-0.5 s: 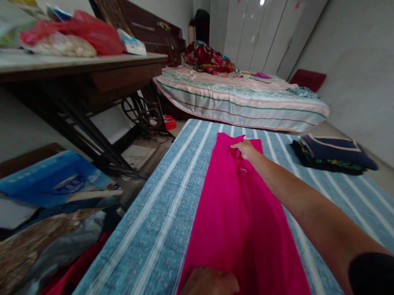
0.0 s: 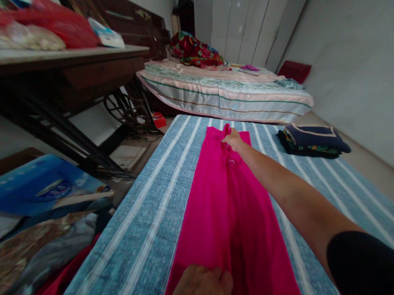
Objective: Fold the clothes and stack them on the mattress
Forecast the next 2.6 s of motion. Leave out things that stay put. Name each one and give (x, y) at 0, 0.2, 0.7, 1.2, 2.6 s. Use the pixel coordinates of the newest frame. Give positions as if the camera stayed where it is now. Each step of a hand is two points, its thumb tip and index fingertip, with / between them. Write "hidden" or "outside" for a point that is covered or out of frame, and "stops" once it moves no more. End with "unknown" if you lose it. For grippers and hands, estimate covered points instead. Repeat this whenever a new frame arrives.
bright pink shirt: (226, 184) (227, 185) (230, 193) (232, 200) (236, 206)
right hand: (223, 142)/(224, 134) (222, 141)/(224, 133) (229, 159)/(225, 156) (243, 266)/(240, 263) (239, 287)/outside

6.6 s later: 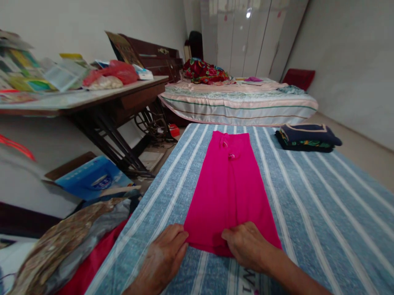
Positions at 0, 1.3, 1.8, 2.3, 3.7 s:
left hand: (184, 240)/(190, 243) (236, 162)/(234, 159) unknown
right hand: (233, 243)/(228, 246) (240, 231)/(231, 223) (228, 233)/(225, 229) (228, 236)/(222, 233) (244, 257)/(236, 232)

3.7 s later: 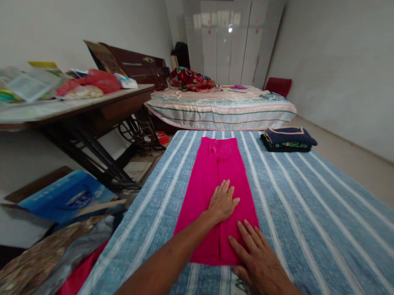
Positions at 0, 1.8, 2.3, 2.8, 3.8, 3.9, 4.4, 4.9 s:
left hand: (239, 198)/(234, 186) (221, 178)/(220, 180) (222, 174)/(219, 173) unknown
right hand: (237, 266)/(228, 240) (244, 247)/(240, 244) (244, 255)/(242, 248) (241, 251)/(241, 247) (243, 247)/(240, 244) (243, 247)/(240, 244) (244, 244)/(241, 244) (240, 246)/(239, 244)

